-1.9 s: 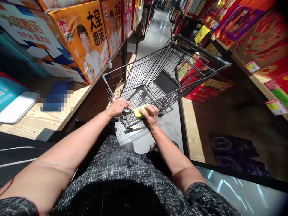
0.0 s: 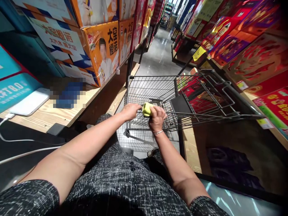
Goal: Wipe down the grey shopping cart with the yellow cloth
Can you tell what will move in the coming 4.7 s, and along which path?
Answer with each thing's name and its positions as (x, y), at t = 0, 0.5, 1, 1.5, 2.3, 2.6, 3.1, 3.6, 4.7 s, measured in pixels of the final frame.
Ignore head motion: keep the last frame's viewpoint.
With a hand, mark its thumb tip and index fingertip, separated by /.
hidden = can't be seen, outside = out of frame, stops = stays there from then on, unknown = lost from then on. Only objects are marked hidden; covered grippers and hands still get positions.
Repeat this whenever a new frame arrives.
yellow cloth: (147, 110) (135, 124) (159, 108) (139, 120) (179, 110) (153, 106) (147, 120) (156, 115) (157, 123)
left hand: (135, 111)/(140, 109) (138, 108)/(140, 102) (139, 102)/(139, 103) (138, 103)/(139, 102) (138, 102)/(139, 101) (138, 102)/(138, 100) (136, 98)/(133, 99) (157, 107)/(160, 101) (156, 105)/(156, 102)
right hand: (152, 115)/(149, 107) (137, 125)/(134, 125) (161, 114)/(157, 108) (144, 123)/(139, 120) (181, 118)/(182, 106) (155, 111)/(150, 106) (150, 124)/(146, 121) (157, 119)/(154, 116) (159, 128)/(156, 124)

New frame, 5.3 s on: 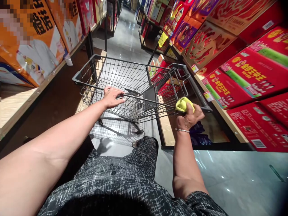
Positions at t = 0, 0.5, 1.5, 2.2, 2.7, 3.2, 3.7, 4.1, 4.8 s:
grey wire shopping cart: (139, 91) (140, 89) (140, 89) (138, 89) (138, 87) (138, 84) (131, 83) (130, 81) (127, 79)
yellow cloth: (183, 106) (132, 96) (140, 115) (191, 100) (181, 102) (157, 102) (151, 78) (159, 88) (179, 93)
left hand: (125, 100)/(125, 97) (124, 99)/(124, 95) (124, 99)/(124, 95) (125, 96)/(125, 95) (126, 86)/(124, 80) (152, 108)/(152, 96) (141, 95)/(141, 88) (136, 111)/(128, 114) (128, 106)/(130, 109)
right hand: (182, 111)/(184, 103) (138, 103)/(131, 94) (145, 121)/(142, 115) (197, 106)/(191, 99) (185, 110)/(182, 99) (166, 110)/(157, 100) (160, 83)/(155, 76) (162, 88)/(159, 86) (178, 101)/(179, 98)

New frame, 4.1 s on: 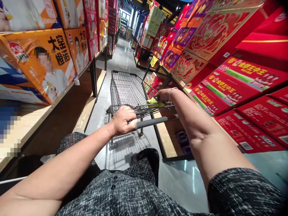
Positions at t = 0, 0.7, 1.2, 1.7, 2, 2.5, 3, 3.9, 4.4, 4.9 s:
grey wire shopping cart: (131, 98) (129, 97) (129, 98) (134, 100) (134, 100) (135, 100) (131, 99) (126, 101) (128, 101) (133, 101)
yellow cloth: (154, 101) (171, 105) (129, 108) (138, 113) (179, 115) (136, 103) (167, 100) (143, 110) (136, 103) (134, 111)
left hand: (137, 121)/(130, 124) (131, 117)/(132, 120) (127, 116)/(126, 93) (116, 109)/(124, 105) (106, 102)/(114, 98) (138, 110)/(137, 95) (119, 104)/(117, 102) (115, 100)/(114, 104) (125, 100)/(123, 100) (130, 112)/(129, 108)
right hand: (156, 101)/(154, 99) (171, 111)/(172, 109) (135, 112)/(128, 105) (144, 123)/(140, 110) (182, 121)/(181, 114) (137, 111)/(129, 107) (170, 108)/(166, 103) (148, 118)/(142, 115) (140, 110)/(137, 101) (140, 115)/(139, 111)

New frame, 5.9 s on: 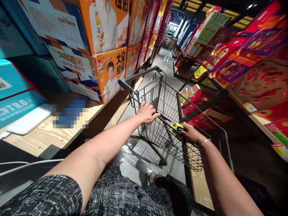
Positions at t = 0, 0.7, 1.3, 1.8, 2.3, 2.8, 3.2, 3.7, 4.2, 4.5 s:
grey wire shopping cart: (166, 120) (164, 125) (162, 122) (163, 121) (162, 118) (161, 116) (162, 118) (163, 116) (164, 120) (164, 122)
yellow cloth: (177, 128) (158, 108) (148, 119) (163, 90) (170, 98) (170, 107) (176, 107) (161, 128) (140, 126) (150, 126)
left hand: (160, 114)/(154, 116) (148, 100)/(150, 95) (141, 101)/(147, 89) (140, 101)/(148, 91) (141, 100)/(148, 92) (144, 99)/(150, 92) (147, 101)/(153, 97) (152, 102)/(152, 100) stops
right hand: (180, 132)/(175, 128) (161, 112)/(158, 106) (148, 122)/(145, 120) (165, 93)/(163, 88) (172, 102)/(170, 96) (173, 106)/(172, 104) (170, 108)/(169, 109) (159, 130)/(158, 128) (139, 126)/(138, 123) (151, 126)/(149, 125)

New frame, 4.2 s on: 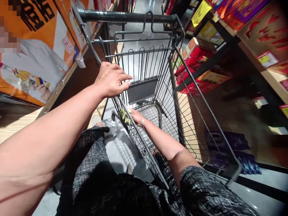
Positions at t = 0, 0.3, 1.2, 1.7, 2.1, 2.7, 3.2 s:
yellow cloth: (126, 116) (140, 114) (146, 121) (175, 88) (173, 94) (159, 100) (140, 107)
left hand: (130, 82)/(132, 80) (130, 81)/(133, 80) (131, 82)/(132, 82) (132, 80)/(133, 82) (132, 79)/(133, 81) (135, 75)/(134, 81) (134, 73)/(134, 70)
right hand: (126, 117)/(124, 112) (140, 114)/(138, 112) (145, 127)/(145, 119) (178, 91)/(173, 86) (172, 100)/(168, 95) unknown

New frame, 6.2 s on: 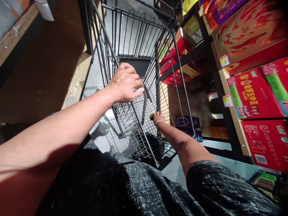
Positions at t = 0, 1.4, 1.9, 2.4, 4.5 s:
yellow cloth: (153, 116) hidden (148, 109) (154, 120) hidden
left hand: (145, 89)/(142, 88) (143, 79)/(148, 80) (146, 73)/(138, 75) (148, 74)/(140, 78) unknown

